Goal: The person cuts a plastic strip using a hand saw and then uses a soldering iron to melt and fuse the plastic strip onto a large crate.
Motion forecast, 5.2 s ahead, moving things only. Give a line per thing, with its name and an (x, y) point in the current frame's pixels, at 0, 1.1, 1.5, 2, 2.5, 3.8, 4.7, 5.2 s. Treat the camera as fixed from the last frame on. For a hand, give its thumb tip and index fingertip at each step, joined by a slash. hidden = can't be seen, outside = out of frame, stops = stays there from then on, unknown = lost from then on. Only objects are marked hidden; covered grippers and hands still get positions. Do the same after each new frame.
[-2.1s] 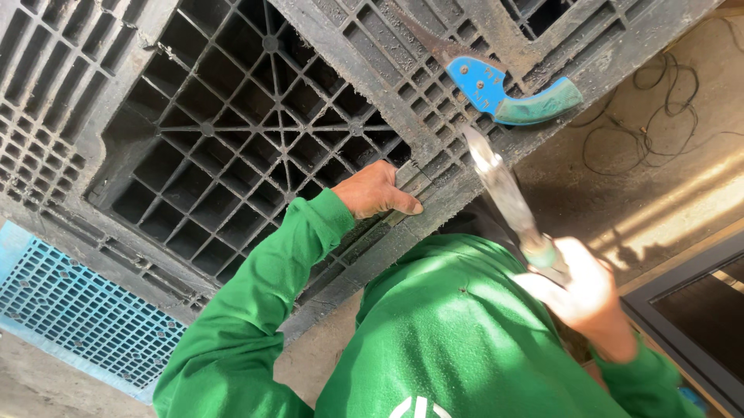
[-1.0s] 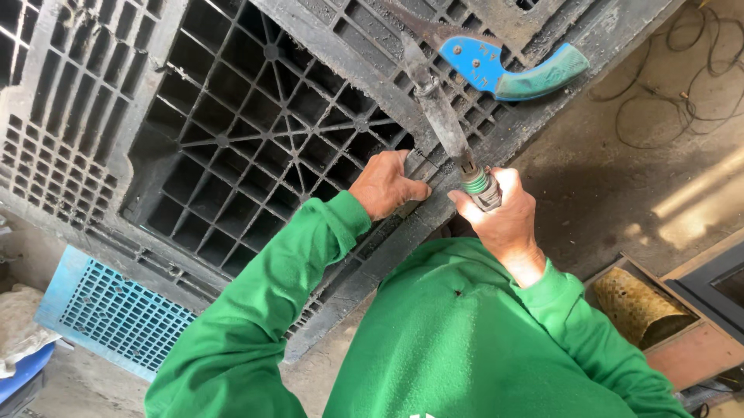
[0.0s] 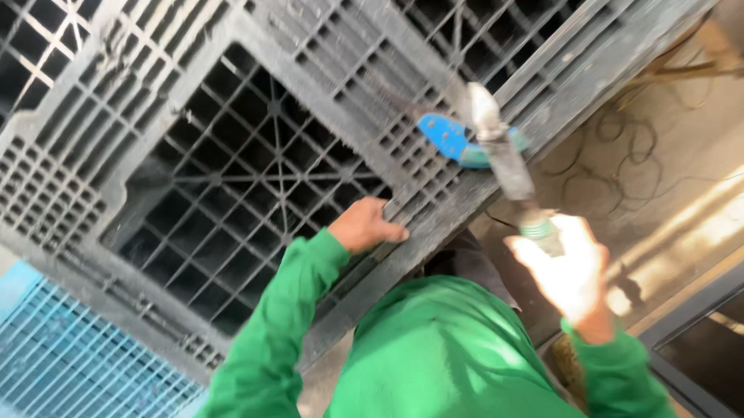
soldering iron with green taped handle: (528, 209) (551, 7) outside (534, 2) (539, 21) (472, 74) stops
blue-handled hand saw: (445, 135) (445, 135) (445, 135) (445, 135) (445, 135) (441, 270) (417, 259) (408, 271)
gray ribbed plastic strip: (396, 215) (407, 217) (408, 215) (407, 217) (411, 224) (421, 228) (420, 225) (385, 246)
left hand: (406, 235)/(397, 219) (472, 193)/(461, 188) (466, 197)/(457, 192) (462, 191)/(454, 187) (389, 219)/(383, 213) (421, 221)/(408, 234) (421, 219)/(408, 233) (364, 224)/(365, 220)
right hand: (513, 241)/(541, 219) (577, 33)/outside (579, 16)/outside (559, 30)/outside (562, 82)/(566, 30) (501, 284)/(465, 255) (478, 275)/(434, 254) (480, 291)/(425, 265)

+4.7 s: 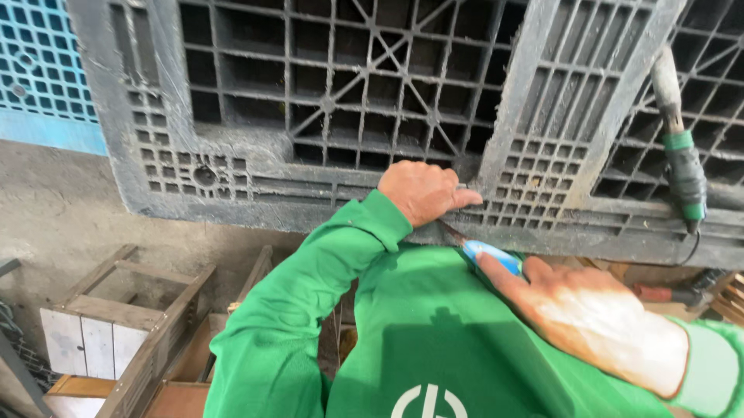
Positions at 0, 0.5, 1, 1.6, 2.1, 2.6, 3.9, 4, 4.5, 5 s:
blue-handled hand saw: (488, 257) (480, 266) (484, 261) (501, 268) (492, 269) (493, 280) (471, 249) (477, 258) (462, 242) (449, 229)
gray ribbed plastic strip: (465, 209) (434, 207) (453, 205) (452, 208) (454, 211) (470, 197) (438, 178) (441, 173) (443, 168) (432, 168)
left hand: (477, 207)/(437, 202) (432, 168)/(432, 163) (443, 221)/(438, 200) (441, 223)/(432, 206) (451, 232)/(442, 220) (463, 210)/(455, 190) (438, 191)/(425, 178) (439, 190)/(423, 178) (436, 187)/(427, 168) (429, 181)/(423, 162)
right hand: (525, 308)/(485, 256) (524, 325)/(477, 261) (529, 303)/(481, 257) (543, 334)/(498, 262) (535, 323)/(493, 269) (549, 334)/(498, 281) (476, 295)/(474, 248) (489, 319)/(492, 268) (446, 313)/(464, 255) (437, 283)/(454, 233)

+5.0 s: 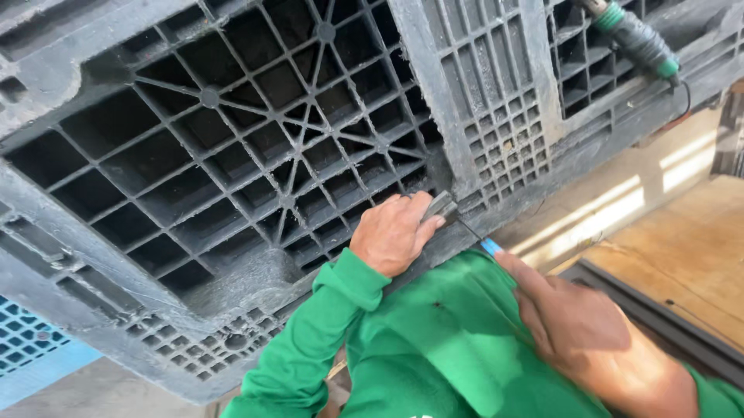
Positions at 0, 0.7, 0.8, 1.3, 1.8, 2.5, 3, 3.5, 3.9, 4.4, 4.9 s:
blue-handled hand saw: (492, 248) (552, 214) (555, 210) (579, 212) (621, 131) (623, 110) (636, 81) (639, 88) (635, 77) (604, 66) (640, 79)
gray ribbed plastic strip: (438, 207) (437, 195) (450, 195) (503, 165) (534, 74) (562, 71) (583, 70) (592, 64) (588, 57) (591, 60) (594, 62)
left hand: (444, 218)/(427, 203) (445, 188)/(442, 171) (460, 200)/(440, 166) (521, 175)/(510, 170) (549, 75)/(509, 111) outside outside outside outside outside outside
right hand: (516, 299)/(498, 244) (566, 255)/(572, 212) (567, 251)/(574, 210) (592, 239)/(601, 205) (640, 169)/(632, 130) (660, 149)/(637, 109) (676, 120)/(645, 76) (675, 125)/(640, 78) (669, 118)/(632, 76) (630, 103)/(598, 72) (674, 117)/(625, 75)

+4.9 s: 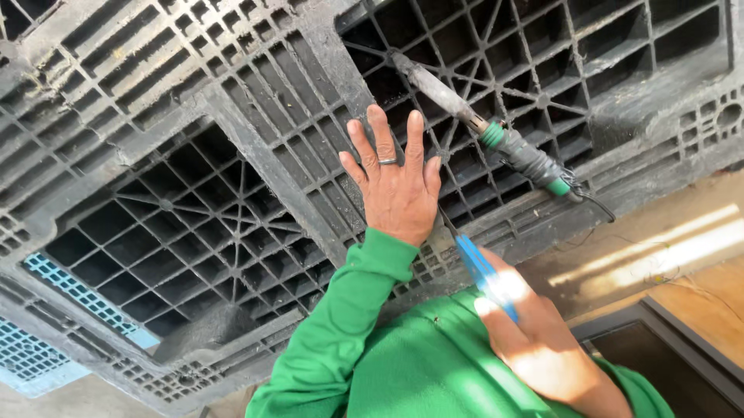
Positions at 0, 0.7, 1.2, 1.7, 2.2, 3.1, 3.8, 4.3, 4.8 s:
blue-handled hand saw: (473, 258) (471, 262) (467, 251) (454, 237) (495, 245) (449, 250) stops
gray ribbed plastic strip: (441, 236) (436, 239) (431, 251) (426, 262) (422, 272) (318, 338) (324, 317) (335, 309) (337, 307)
left hand: (437, 159)/(418, 109) (436, 152)/(415, 105) (432, 153)/(413, 107) (434, 154)/(417, 109) (421, 266)/(400, 242) (303, 352)/(288, 342) (321, 323)/(319, 308) (325, 314)/(322, 304) (328, 317)/(327, 306)
right hand: (478, 303)/(470, 248) (485, 313)/(473, 253) (469, 306)/(463, 247) (455, 275)/(466, 225) (501, 299)/(504, 268) (325, 332)/(318, 309) (332, 317)/(332, 302) (340, 312)/(345, 293) (343, 311)/(347, 292)

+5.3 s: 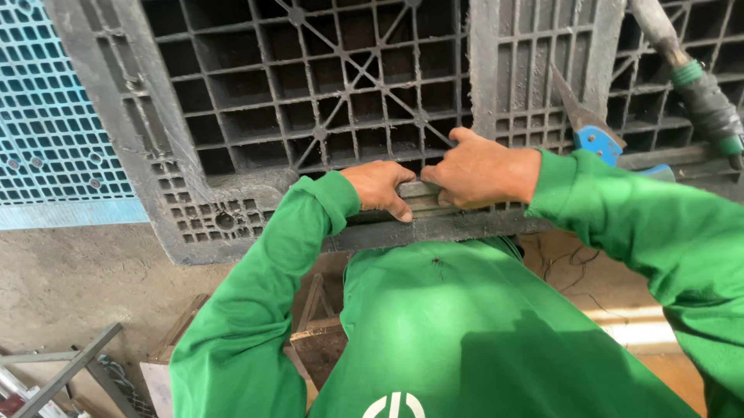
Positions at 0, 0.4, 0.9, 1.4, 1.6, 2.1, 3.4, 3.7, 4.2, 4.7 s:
gray ribbed plastic strip: (423, 197) (422, 195) (417, 197) (417, 210) (416, 209) (418, 207) (432, 206) (430, 203) (439, 202) (429, 199)
left hand: (406, 222)/(411, 197) (407, 221)/(413, 195) (406, 222)/(408, 199) (411, 196)/(398, 197) (412, 194)/(400, 195) (416, 189)/(400, 197) (464, 209)/(448, 192) (454, 219)/(445, 189) (455, 221)/(451, 193) (455, 202)/(445, 189)
right hand: (448, 205)/(441, 183) (446, 212)/(436, 184) (450, 206)/(439, 187) (405, 202)/(420, 199) (406, 202)/(421, 196) (407, 201)/(424, 195) (479, 220)/(490, 203) (485, 209)/(491, 199) stops

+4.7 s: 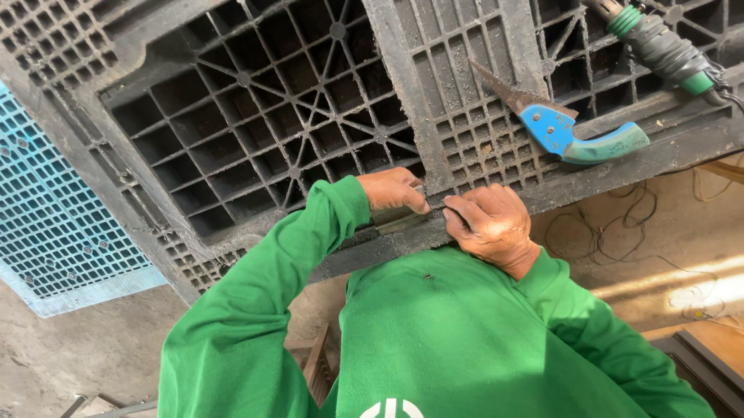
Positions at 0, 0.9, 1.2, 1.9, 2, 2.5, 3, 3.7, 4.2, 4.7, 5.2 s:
soldering iron with green taped handle: (622, 19) (622, 19) (622, 19) outside outside (498, 282) (477, 295) (481, 299) (484, 298) (479, 293) (479, 291)
gray ribbed plastic strip: (405, 211) (409, 208) (409, 213) (416, 191) (414, 186) (422, 203) (414, 207) stops
left hand: (425, 209)/(423, 196) (424, 206)/(422, 198) (426, 214)/(420, 207) (433, 199)/(411, 179) (431, 200)/(412, 183) (419, 232)/(417, 208) (411, 236)/(412, 220) (412, 236)/(393, 218) (411, 235)/(393, 216) (410, 237)/(394, 216) (409, 236)/(410, 219)
right hand: (449, 210)/(448, 202) (452, 205)/(451, 200) (450, 211)/(450, 207) (659, 38)/(687, 6) (725, 57)/outside (495, 321)/(504, 293) (479, 322)/(492, 296) (481, 331)/(500, 302) (482, 333)/(505, 303) (477, 328)/(499, 303) (474, 320)/(492, 291)

